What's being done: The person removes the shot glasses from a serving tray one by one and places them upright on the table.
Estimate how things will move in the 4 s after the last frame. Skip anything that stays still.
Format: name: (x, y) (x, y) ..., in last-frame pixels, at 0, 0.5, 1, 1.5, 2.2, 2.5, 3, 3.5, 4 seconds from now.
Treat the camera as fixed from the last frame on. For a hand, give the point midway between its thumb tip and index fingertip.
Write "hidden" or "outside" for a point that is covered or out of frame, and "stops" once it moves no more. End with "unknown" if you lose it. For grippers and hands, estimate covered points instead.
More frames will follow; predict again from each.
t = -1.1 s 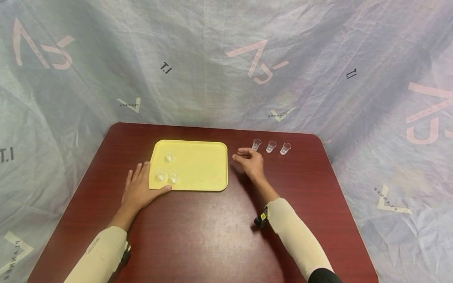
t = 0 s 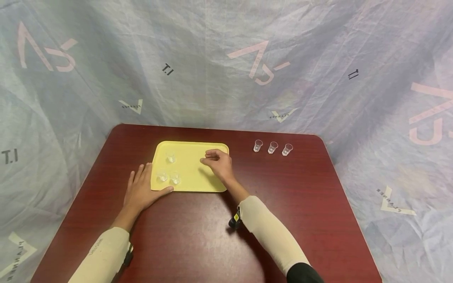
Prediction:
clear shot glass: (171, 158) (171, 158) (171, 158) (171, 158) (171, 155) (172, 155) (178, 156) (185, 157) (199, 158)
right hand: (203, 156) (182, 153) (174, 153) (171, 152) (169, 154) (172, 155) (177, 154) (184, 154) (197, 156)

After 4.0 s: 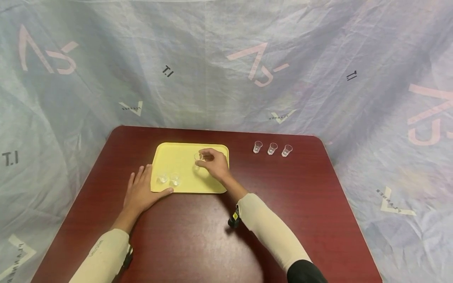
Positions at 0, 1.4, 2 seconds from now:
clear shot glass: (199, 159) (238, 160) hidden
right hand: (197, 157) (240, 158) unknown

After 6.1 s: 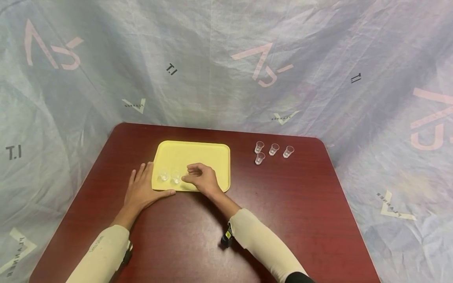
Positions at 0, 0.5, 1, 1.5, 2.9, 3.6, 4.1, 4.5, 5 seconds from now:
clear shot glass: (176, 178) (176, 178) (176, 177) (182, 177) (217, 169) (237, 169) (253, 168) (266, 167) (273, 164)
right hand: (185, 173) (175, 176) (174, 177) (179, 178) (216, 168) (237, 167) (254, 167) (267, 165) (274, 162)

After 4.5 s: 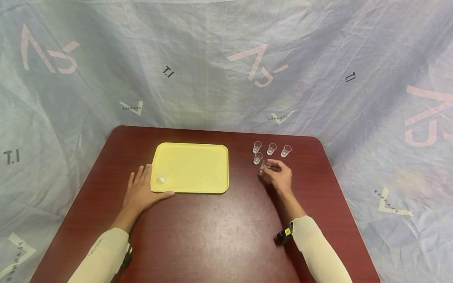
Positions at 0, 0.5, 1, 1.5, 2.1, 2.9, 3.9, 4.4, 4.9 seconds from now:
clear shot glass: (264, 167) (271, 164) (273, 159) stops
right hand: (265, 165) (272, 161) (274, 158) (275, 162) (267, 170) (236, 174) (184, 179) (166, 179) (161, 176)

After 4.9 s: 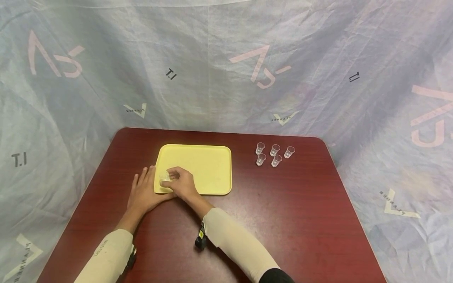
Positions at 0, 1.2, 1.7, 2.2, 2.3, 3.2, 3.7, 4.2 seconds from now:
clear shot glass: (166, 178) (184, 167) (201, 160) (225, 156) (231, 155) (280, 159) (291, 159) hidden
right hand: (164, 178) (183, 167) (200, 160) (224, 155) (230, 155) (279, 158) (293, 157) unknown

